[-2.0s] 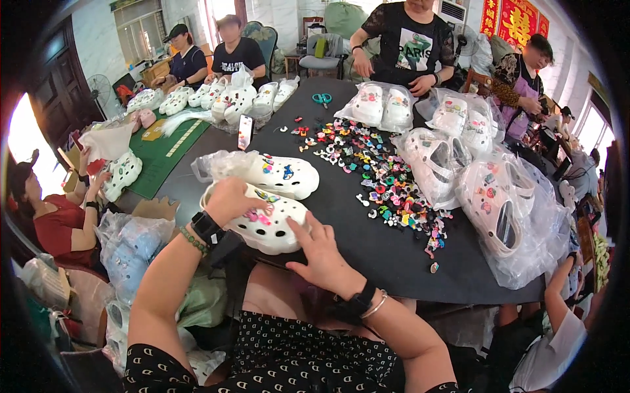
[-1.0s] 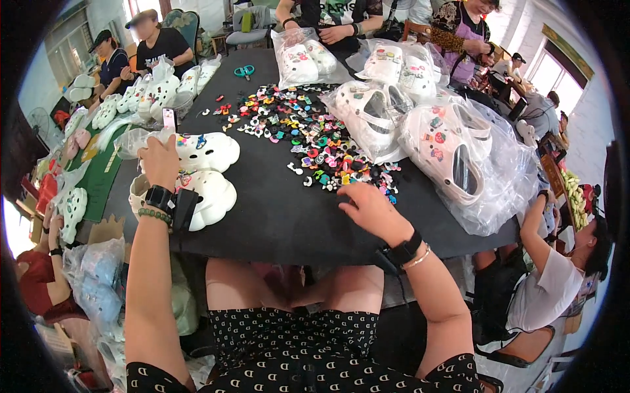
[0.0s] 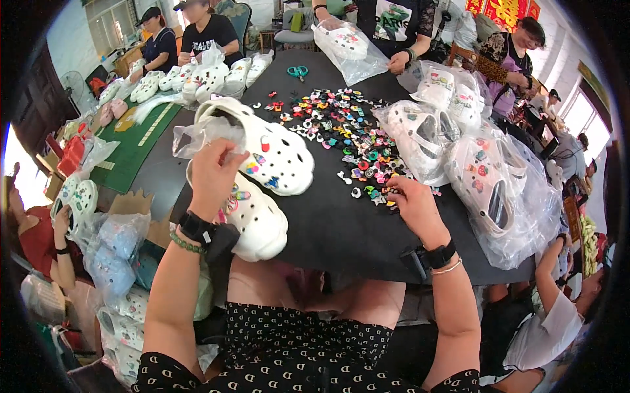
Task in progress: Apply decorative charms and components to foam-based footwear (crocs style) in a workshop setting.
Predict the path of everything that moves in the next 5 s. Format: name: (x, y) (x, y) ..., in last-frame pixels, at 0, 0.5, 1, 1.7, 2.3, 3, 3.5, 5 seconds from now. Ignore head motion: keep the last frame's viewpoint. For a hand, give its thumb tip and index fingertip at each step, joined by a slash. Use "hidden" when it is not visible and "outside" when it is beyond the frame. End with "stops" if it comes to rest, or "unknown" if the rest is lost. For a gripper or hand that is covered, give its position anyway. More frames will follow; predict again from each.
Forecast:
white clog with pink charms: (251, 218) (251, 218) (251, 218) (251, 218) (251, 218) (251, 218) (251, 218) (230, 241)
white clog with pill charm: (264, 147) (281, 161) (277, 163) (283, 162) (285, 160) (283, 161) (282, 162) (278, 166)
paw print charm: hidden (323, 197) (307, 181) (295, 184) (289, 185) (287, 182) (284, 182) (273, 190)
left hand: (243, 155)/(230, 153) (263, 171)/(250, 165) (267, 169)/(255, 163) (267, 173)/(254, 169) (282, 181)/(254, 157) (272, 174)/(256, 163) (274, 166)/(256, 160) (259, 170)/(243, 171)
right hand: (390, 196)/(391, 187) (327, 202)/(323, 191) (310, 184)/(309, 176) (305, 181)/(302, 136) (295, 187)/(300, 131) (293, 186)/(297, 136) (290, 186)/(300, 132) (330, 203)/(341, 173)

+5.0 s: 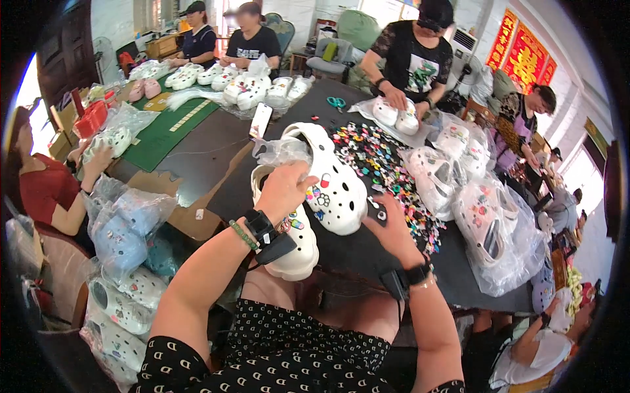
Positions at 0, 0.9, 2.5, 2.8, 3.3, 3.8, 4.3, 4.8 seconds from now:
white clog with pink charms: (288, 234) (152, 110) (145, 128) stops
white clog with pill charm: (328, 182) (175, 131) (181, 132) stops
clear plastic bag: (126, 226) (126, 226) (126, 226) (126, 226) (126, 226) (124, 210) (132, 191) (347, 196)
blue clog with round red charms: (118, 241) (118, 241) (118, 241) (118, 241) (118, 241) (119, 223) (134, 207) (370, 210)
blue clog with star charm: (141, 209) (141, 209) (141, 209) (141, 209) (141, 209) (138, 211) (147, 183) (353, 170)
left hand: (315, 181)/(300, 179) (176, 113)/(158, 116) (258, 114)/(264, 122) (270, 107)/(269, 116) (212, 124)/(208, 123) (125, 220)/(118, 223) (91, 185)/(92, 182) (274, 183)/(285, 182)
right hand: (364, 221)/(376, 199) (379, 256)/(383, 242) (375, 258)/(380, 244) (376, 260)/(381, 246) (374, 255)/(380, 242) (377, 250)/(382, 237) (372, 249)/(378, 237) (369, 247)/(378, 235)

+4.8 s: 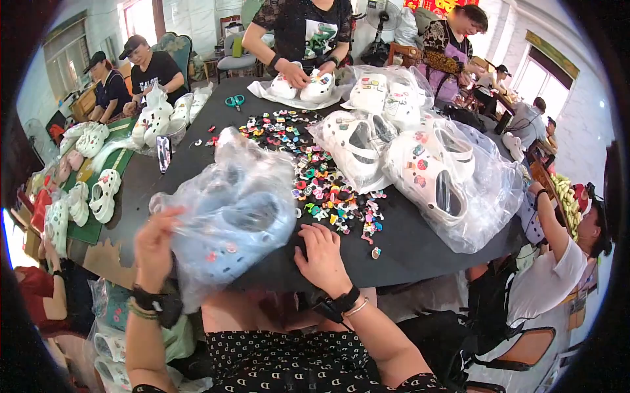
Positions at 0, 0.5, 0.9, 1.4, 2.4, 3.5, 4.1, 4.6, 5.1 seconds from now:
clear plastic bag: (231, 216) (222, 221) (215, 220) (210, 230) (237, 256) (188, 312) (196, 321) (216, 332) (236, 278)
blue clog with round red charms: (239, 234) (237, 240) (228, 247) (228, 253) (252, 266) (240, 209) (195, 241) stops
blue clog with star charm: (219, 189) (202, 196) (196, 204) (187, 213) (246, 218) (264, 180) (242, 216) stops
left hand: (164, 227)/(173, 223) (196, 268)/(176, 237) (202, 276)/(171, 248) (226, 289)/(182, 247) (177, 280)/(177, 270) (100, 325)/(109, 333) (153, 318)/(157, 328) (199, 318)/(190, 307) (239, 302)/(258, 291)
right hand: (299, 249)/(303, 233) (317, 230)/(320, 216) (307, 162)/(301, 166) (259, 199)/(247, 190) (312, 250)/(314, 232) (280, 213)/(292, 201) (265, 334)/(246, 272) (256, 337)/(238, 288) (251, 317)/(233, 293)

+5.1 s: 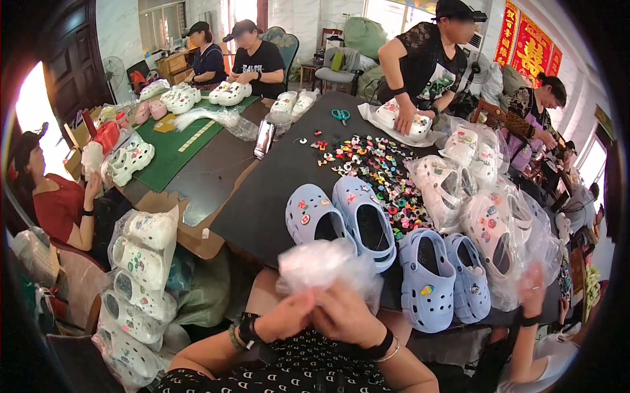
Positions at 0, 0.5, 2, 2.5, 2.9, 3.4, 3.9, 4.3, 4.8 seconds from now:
clear plastic bag: (325, 270) (293, 267) (355, 317) (340, 297) (345, 283) (327, 231) (326, 234) (325, 243) (331, 230)
blue clog with round red charms: (317, 220) (317, 220) (317, 220) (317, 220) (317, 220) (312, 220) (310, 222) (312, 223) (328, 228)
left hand: (313, 293)/(326, 289) (286, 268)/(294, 252) (299, 274)/(316, 261) (340, 310)/(339, 293) (345, 302)/(342, 281) (332, 280)/(332, 256) (334, 285)/(335, 267) (329, 285)/(327, 269) (353, 285)/(359, 248)
right hand: (321, 309)/(320, 282) (326, 333)/(299, 322) (376, 314)/(373, 303) (336, 308)/(351, 284) (342, 304)/(353, 277) (337, 243)/(344, 236) (336, 234)/(332, 208) (324, 219)/(323, 201) (425, 275)/(434, 241)

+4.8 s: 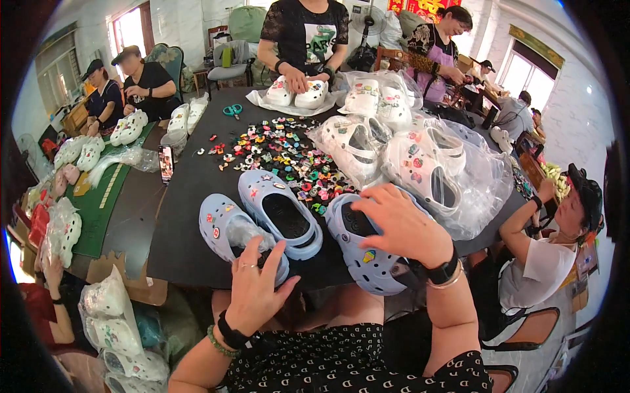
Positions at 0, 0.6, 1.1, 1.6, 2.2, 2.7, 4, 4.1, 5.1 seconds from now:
clear plastic bag: (246, 234) (225, 227) (182, 224) (183, 232) stops
blue clog with round red charms: (236, 236) (220, 218) (195, 216) (195, 225) stops
blue clog with star charm: (280, 213) (277, 224) (244, 236) (237, 232) (237, 232) (237, 232) (248, 233) (250, 232) (268, 240)
pair of blue clogs with yellow charms: (379, 244) (389, 234) (387, 231) (378, 257) (329, 275) (119, 203) (110, 199) stops
left hand: (292, 280)/(278, 243) (251, 279)/(255, 269) (195, 267)/(207, 254) (342, 270)/(367, 236) (277, 288)/(289, 271) (92, 217)/(85, 213) (225, 205)/(240, 206) (229, 204)/(242, 205) (280, 246)/(277, 230)
right hand: (361, 243)/(355, 206) (386, 261)/(396, 230) (394, 255)/(400, 223) (376, 279)/(397, 265) (374, 346)/(379, 315) (362, 255)/(359, 247) (357, 256)/(353, 249) (357, 256)/(354, 249) (349, 231)/(367, 222)

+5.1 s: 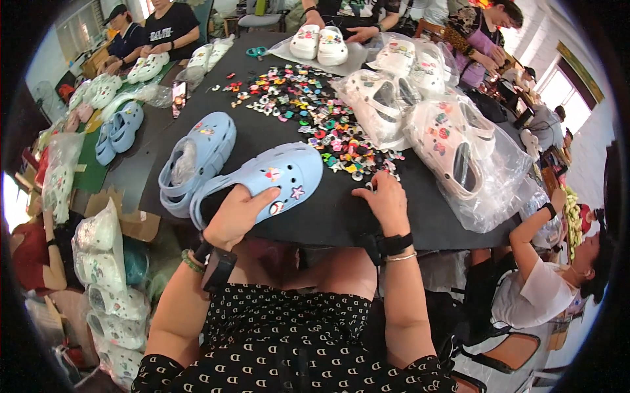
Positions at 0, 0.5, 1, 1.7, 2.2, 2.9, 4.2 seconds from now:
clear plastic bag: (183, 163) (183, 163) (183, 163) (183, 163) (183, 163) (183, 163) (225, 156)
blue clog with round red charms: (197, 160) (197, 160) (197, 160) (197, 160) (197, 160) (197, 160) (259, 171)
blue clog with star charm: (266, 182) (262, 185) (261, 183) (255, 187) (256, 188) (211, 201) (225, 222)
small white and pink charm: hidden (377, 175) (290, 183) (287, 189) (293, 189) (232, 187) (229, 215)
left hand: (277, 190)/(279, 173) (280, 194)/(282, 178) (283, 197)/(285, 177) (289, 205)/(291, 184) (294, 205)/(293, 183) (227, 179)/(207, 192) (237, 178)/(235, 164)
right hand: (357, 191)/(378, 185) (375, 171)/(375, 161) (304, 189)/(302, 181) (309, 187)/(312, 153) (311, 188)/(308, 150) (251, 229)/(248, 179) (335, 158)/(335, 153)

